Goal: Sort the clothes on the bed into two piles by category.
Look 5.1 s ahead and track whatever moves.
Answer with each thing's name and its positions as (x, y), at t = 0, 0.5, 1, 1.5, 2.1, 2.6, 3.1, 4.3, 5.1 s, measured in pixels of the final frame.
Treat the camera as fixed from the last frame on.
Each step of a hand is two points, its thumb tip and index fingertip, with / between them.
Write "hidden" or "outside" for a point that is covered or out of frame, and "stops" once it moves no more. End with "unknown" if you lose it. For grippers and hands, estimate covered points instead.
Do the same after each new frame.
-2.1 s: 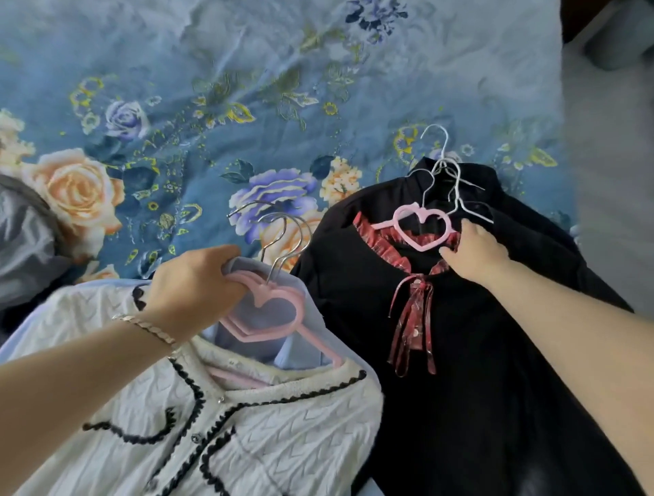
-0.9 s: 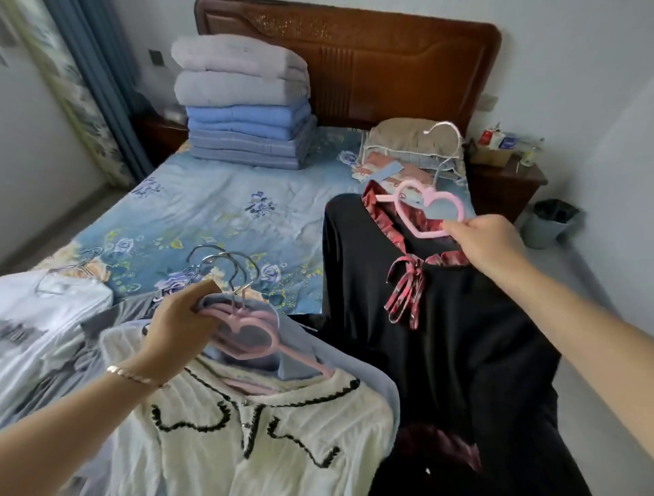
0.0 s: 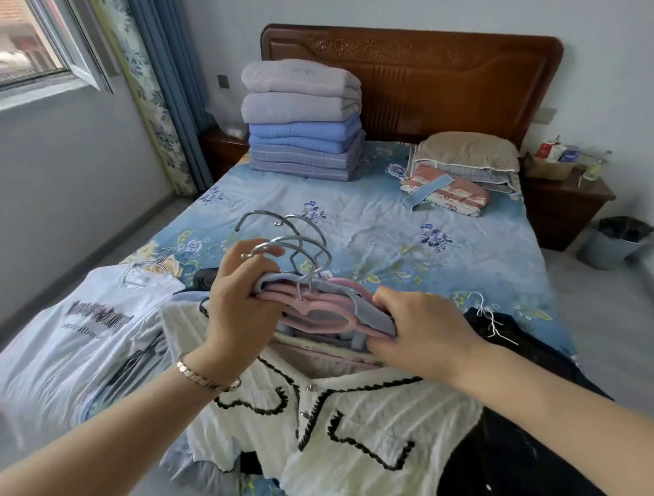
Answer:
cream knit cardigan with black trim: (317, 424) (341, 404) (331, 469) (288, 461) (318, 435) (272, 378) stops
light blue shirts on hangers: (342, 312) (340, 288) (349, 417) (341, 341) (344, 322) (260, 381) stops
black top with red ribbon collar: (250, 462) (270, 446) outside hidden hidden (383, 345) (383, 345) (383, 345) hidden
black leather jacket: (531, 440) (531, 440) (531, 440) (531, 440) (531, 440) (531, 440) (531, 440) (536, 429) outside
white collared shirt: (451, 346) (451, 346) (451, 346) (451, 346) (451, 346) (451, 346) (451, 346) (489, 372) (530, 320)
left hand: (285, 285)/(285, 277) (290, 288)/(256, 289) (223, 436)/(191, 445) (297, 330)/(247, 334) (314, 310)/(311, 306) (398, 341)/(403, 341) (468, 350)/(455, 337) (487, 340)/(482, 344) (577, 253)/(561, 266)
right hand: (357, 322)/(374, 314) (398, 301)/(411, 288) (432, 485)/(456, 471) (379, 361)/(406, 367) (376, 325)/(378, 324) (456, 380)/(450, 386) (528, 388)/(520, 391) (565, 380)/(570, 393) outside

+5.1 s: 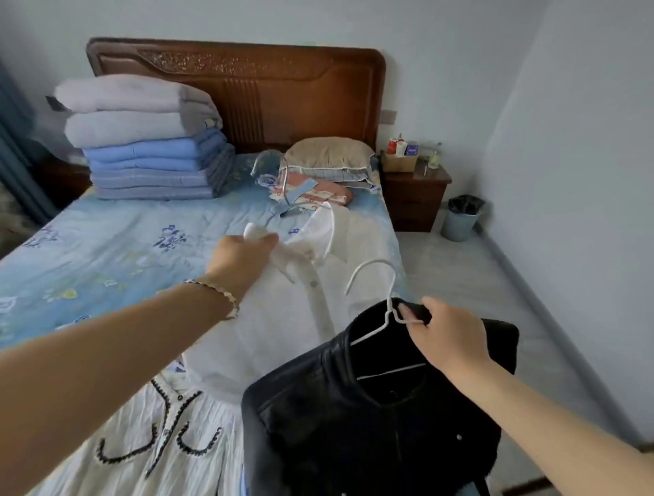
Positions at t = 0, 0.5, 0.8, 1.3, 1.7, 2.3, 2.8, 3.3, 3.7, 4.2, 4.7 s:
cream knit cardigan with black trim: (153, 440) (153, 440) (153, 440) (153, 440) (153, 440) (153, 440) (153, 440) (153, 440) (153, 440) (153, 440) (134, 483)
black leather jacket: (378, 430) (402, 482) (423, 466) (365, 415) (365, 407) (415, 375) stops
white collared shirt: (291, 312) (177, 325) (142, 395) (206, 400) (254, 358) (250, 372) (123, 460) outside outside (224, 495) (214, 436)
left hand: (283, 240)/(273, 256) (36, 151)/(50, 195) (127, 204)/(125, 223) (223, 251)/(214, 268) (257, 268)/(250, 281) (264, 277)/(257, 293) outside unknown
right hand: (399, 302)/(429, 326) (376, 364)/(463, 395) (415, 307)/(516, 363) (369, 296)/(390, 304) (366, 290)/(376, 289) (306, 284)/(309, 262) (115, 285)/(167, 302) unknown

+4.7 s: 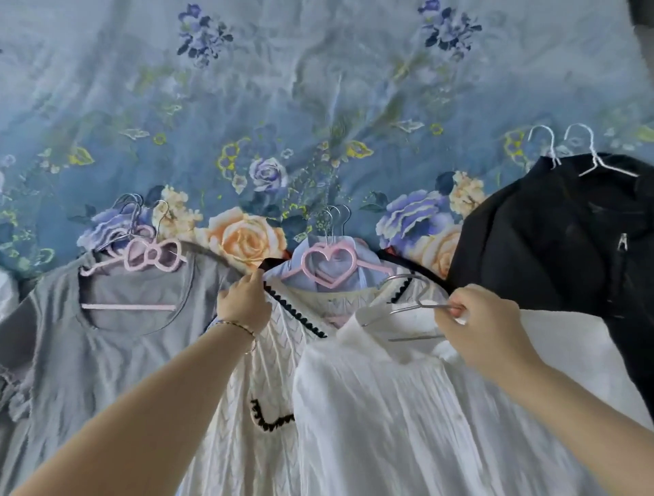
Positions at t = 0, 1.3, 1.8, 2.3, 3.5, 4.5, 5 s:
cream knit cardigan with black trim: (271, 378) (300, 396) (308, 477) outside outside (327, 408) (343, 384)
white collared shirt: (450, 419) outside hidden hidden hidden (295, 370) (327, 269)

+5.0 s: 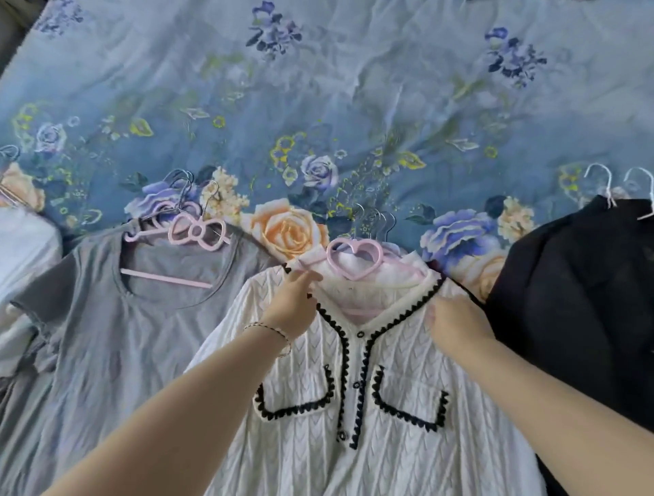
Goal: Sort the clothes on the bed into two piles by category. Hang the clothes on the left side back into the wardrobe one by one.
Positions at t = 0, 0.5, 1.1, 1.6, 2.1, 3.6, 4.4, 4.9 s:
cream knit cardigan with black trim: (353, 394) (315, 361) (315, 361) (315, 361) (315, 361) hidden hidden hidden
white collared shirt: (373, 271) (392, 297) hidden hidden hidden hidden hidden hidden
white T-shirt with black lettering: (20, 266) (20, 266) (20, 266) (20, 266) (20, 266) outside hidden hidden
left hand: (307, 293)/(319, 271) (331, 372)/(325, 364) unknown
right hand: (438, 304)/(435, 297) (459, 429)/(454, 437) unknown

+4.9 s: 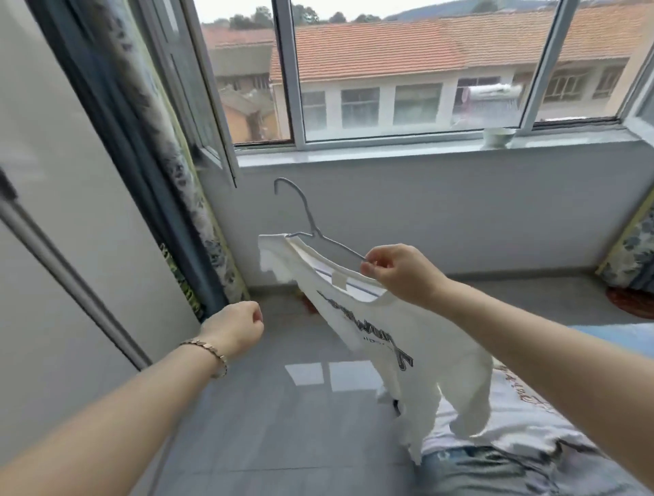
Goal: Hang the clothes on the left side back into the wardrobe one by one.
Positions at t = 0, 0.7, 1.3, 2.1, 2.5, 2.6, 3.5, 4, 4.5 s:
white T-shirt with black lettering: (388, 343) outside hidden hidden hidden hidden hidden hidden hidden
right hand: (365, 261)/(369, 272) outside unknown

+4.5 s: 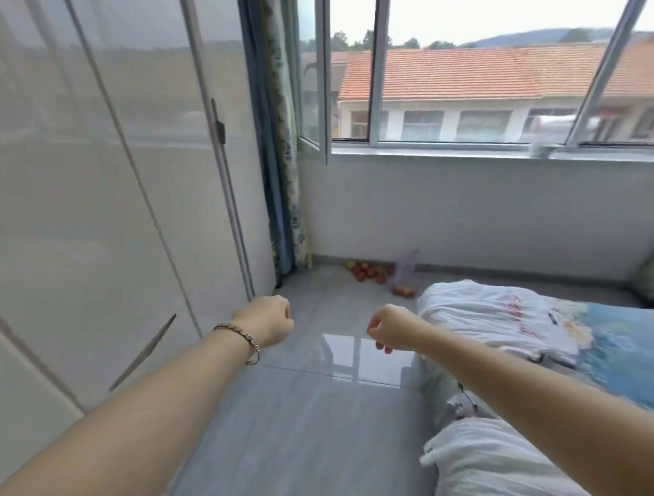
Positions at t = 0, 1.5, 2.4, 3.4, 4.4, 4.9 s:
white T-shirt with red lettering: (490, 317) (490, 317) (499, 332) (445, 255) (252, 350) outside
left hand: (274, 317)/(276, 323) (505, 268)/(505, 273) (507, 294)/(506, 298) (395, 211)/(395, 214) (157, 343)/(170, 345) unknown
right hand: (365, 330)/(358, 342) (569, 324)/(568, 318) (576, 332)/(572, 329) (449, 199)/(452, 204) (254, 261)/(265, 262) outside

